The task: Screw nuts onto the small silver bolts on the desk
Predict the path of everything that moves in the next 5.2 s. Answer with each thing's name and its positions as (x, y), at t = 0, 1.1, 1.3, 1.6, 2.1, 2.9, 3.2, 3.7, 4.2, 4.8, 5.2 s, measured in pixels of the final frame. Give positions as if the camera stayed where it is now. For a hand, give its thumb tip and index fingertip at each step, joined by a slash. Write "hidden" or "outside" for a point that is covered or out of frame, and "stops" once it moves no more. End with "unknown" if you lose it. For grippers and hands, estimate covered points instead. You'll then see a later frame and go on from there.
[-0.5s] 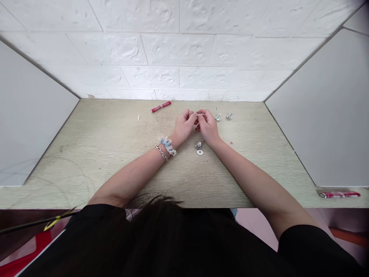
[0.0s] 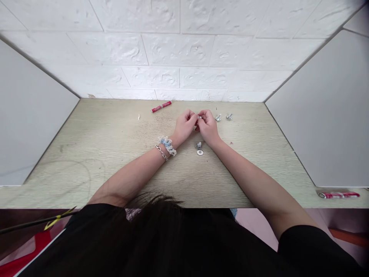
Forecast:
left hand: (195, 117)/(193, 121) (196, 117)/(194, 121) (196, 117)/(194, 121) (197, 117)/(193, 121) (197, 115)/(193, 118) (203, 113)/(196, 123) (200, 113)/(199, 121) (200, 114)/(197, 120) (198, 117)/(192, 122) (193, 112)/(193, 116) (194, 113)/(194, 118)

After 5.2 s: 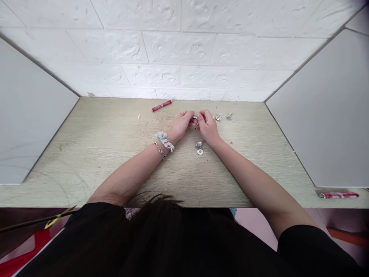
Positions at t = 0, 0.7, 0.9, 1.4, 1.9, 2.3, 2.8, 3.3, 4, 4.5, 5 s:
right hand: (195, 112)/(198, 117) (195, 117)/(197, 116) (195, 122)/(198, 115) (194, 115)/(195, 117) (195, 118)/(195, 116) (194, 119)/(196, 115) (193, 115)/(196, 116) (195, 114)/(197, 117) (195, 119)/(195, 116) stops

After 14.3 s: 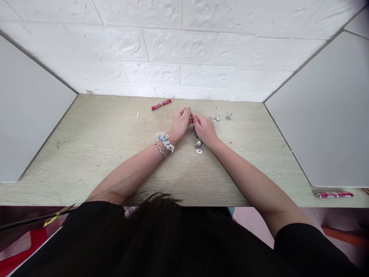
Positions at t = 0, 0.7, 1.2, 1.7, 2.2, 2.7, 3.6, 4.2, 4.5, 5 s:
small silver bolt with washer: (190, 119) (190, 118) (191, 119) (196, 115) (198, 116) (196, 117) (198, 117) stops
small silver nut: (196, 135) (195, 131) (193, 122) (197, 116) stops
left hand: (190, 108)/(190, 117) (187, 106)/(191, 117) (189, 109)/(192, 116) (195, 113)/(199, 113) (198, 122)/(202, 112) (197, 122)/(199, 114) (200, 122)/(202, 115) stops
right hand: (192, 117)/(193, 126) (194, 136)/(194, 133) (194, 124)/(192, 121) (196, 118)/(195, 114) (197, 116)/(196, 112) (196, 118)/(194, 115) (196, 116)/(193, 115) (200, 113)/(195, 114) stops

